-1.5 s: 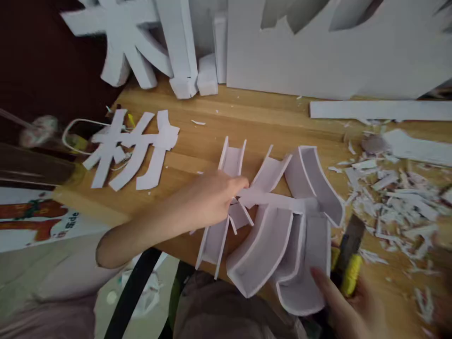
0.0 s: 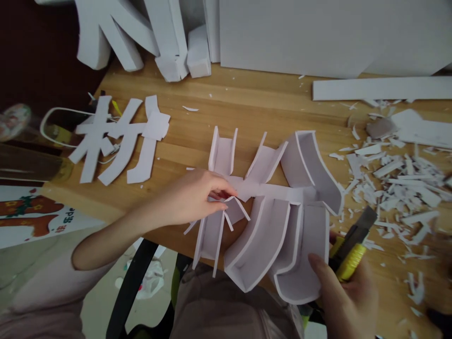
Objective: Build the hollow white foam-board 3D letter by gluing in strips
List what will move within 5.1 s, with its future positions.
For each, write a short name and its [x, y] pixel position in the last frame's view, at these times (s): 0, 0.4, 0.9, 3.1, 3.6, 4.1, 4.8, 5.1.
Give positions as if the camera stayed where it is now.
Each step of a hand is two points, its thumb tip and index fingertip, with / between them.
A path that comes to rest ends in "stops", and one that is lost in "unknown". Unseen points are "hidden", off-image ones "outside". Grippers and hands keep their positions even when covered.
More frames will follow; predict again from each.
small white foam strip: [227, 199] [229, 198] [229, 198] [232, 190] [232, 189] [230, 185] [228, 192] hidden
left hand: [227, 204]/[236, 198] [211, 196]/[237, 196] [209, 201]/[240, 190] [214, 202]/[234, 196] [216, 198]/[230, 195] [220, 191]/[232, 190] [223, 197]/[232, 201] [225, 197]/[233, 201]

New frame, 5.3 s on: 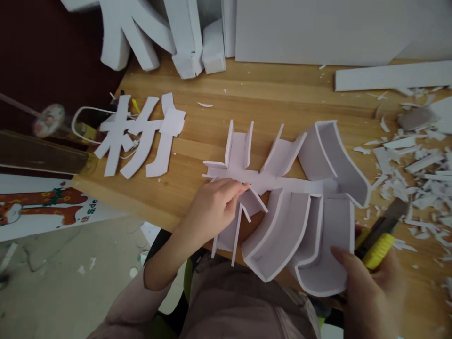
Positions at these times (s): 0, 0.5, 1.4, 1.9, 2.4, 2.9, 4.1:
yellow utility knife: [377, 247] [377, 246] [374, 249] [379, 255] [366, 244] [371, 253] [371, 253]
left hand: [240, 190]/[248, 195] [242, 191]/[247, 197] [246, 192]/[254, 193] [249, 192]/[256, 192] [251, 192]/[254, 191] [251, 193]/[256, 193] [236, 190]/[250, 191]
right hand: [330, 240]/[344, 226] [330, 240]/[344, 227] [341, 244]/[346, 227] [374, 248]/[363, 229] [365, 245]/[377, 223] [297, 258]/[303, 234] [258, 223]/[260, 193]

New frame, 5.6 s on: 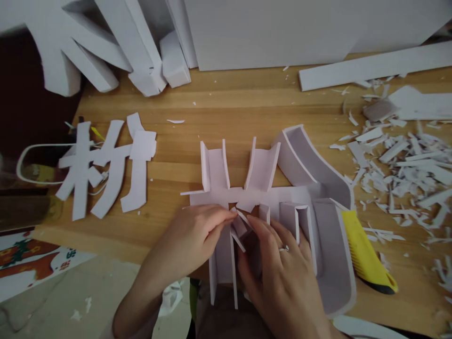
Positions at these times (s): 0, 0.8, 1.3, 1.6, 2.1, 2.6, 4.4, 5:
small white foam strip: [234, 215] [236, 217] [225, 206] [227, 210] [235, 215] [234, 215] [229, 218] [230, 212]
left hand: [223, 217]/[239, 218] [230, 223]/[231, 224] [219, 211]/[228, 204] [227, 208]/[230, 208] [226, 212]/[229, 223] [226, 211]/[233, 220] [224, 216]/[233, 228] [222, 217]/[236, 222]

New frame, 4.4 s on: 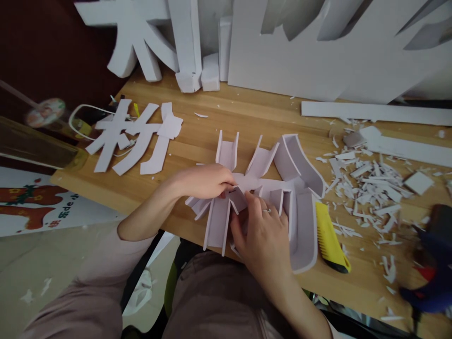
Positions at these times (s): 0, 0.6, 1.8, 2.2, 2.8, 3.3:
left hand: [228, 187]/[233, 197] [227, 187]/[236, 195] [227, 195]/[223, 166] [228, 185]/[224, 177] [231, 184]/[232, 185] [227, 184]/[229, 187]

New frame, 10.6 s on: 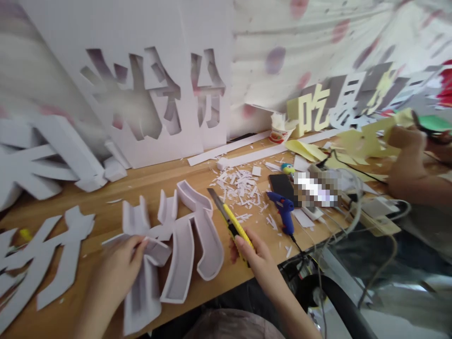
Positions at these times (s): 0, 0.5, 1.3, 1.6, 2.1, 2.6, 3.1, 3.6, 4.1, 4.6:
yellow utility knife: [239, 234] [216, 255] [201, 270] [211, 265] [226, 272] [239, 271] [255, 245] [232, 257] [242, 238] [221, 259]
small white foam strip: [147, 241] [153, 233] [176, 238] [177, 236] [199, 233] [209, 234] [201, 236] [196, 237] [178, 230] [186, 232]
left hand: [146, 239]/[146, 247] [141, 243]/[145, 242] [155, 257]/[170, 265] [158, 256]/[171, 247] [179, 250]/[195, 243] [188, 251]/[204, 250] [179, 250]/[190, 247] [178, 250]/[188, 239] [158, 242]/[166, 246] [168, 245]/[177, 240]
right hand: [233, 236]/[230, 244] [203, 261]/[203, 249] [191, 285]/[197, 257] [202, 271]/[207, 253] [213, 288]/[218, 268] [227, 280]/[229, 260] [244, 246]/[245, 247] [219, 265]/[225, 258] [230, 241]/[235, 242] [208, 263]/[217, 260]

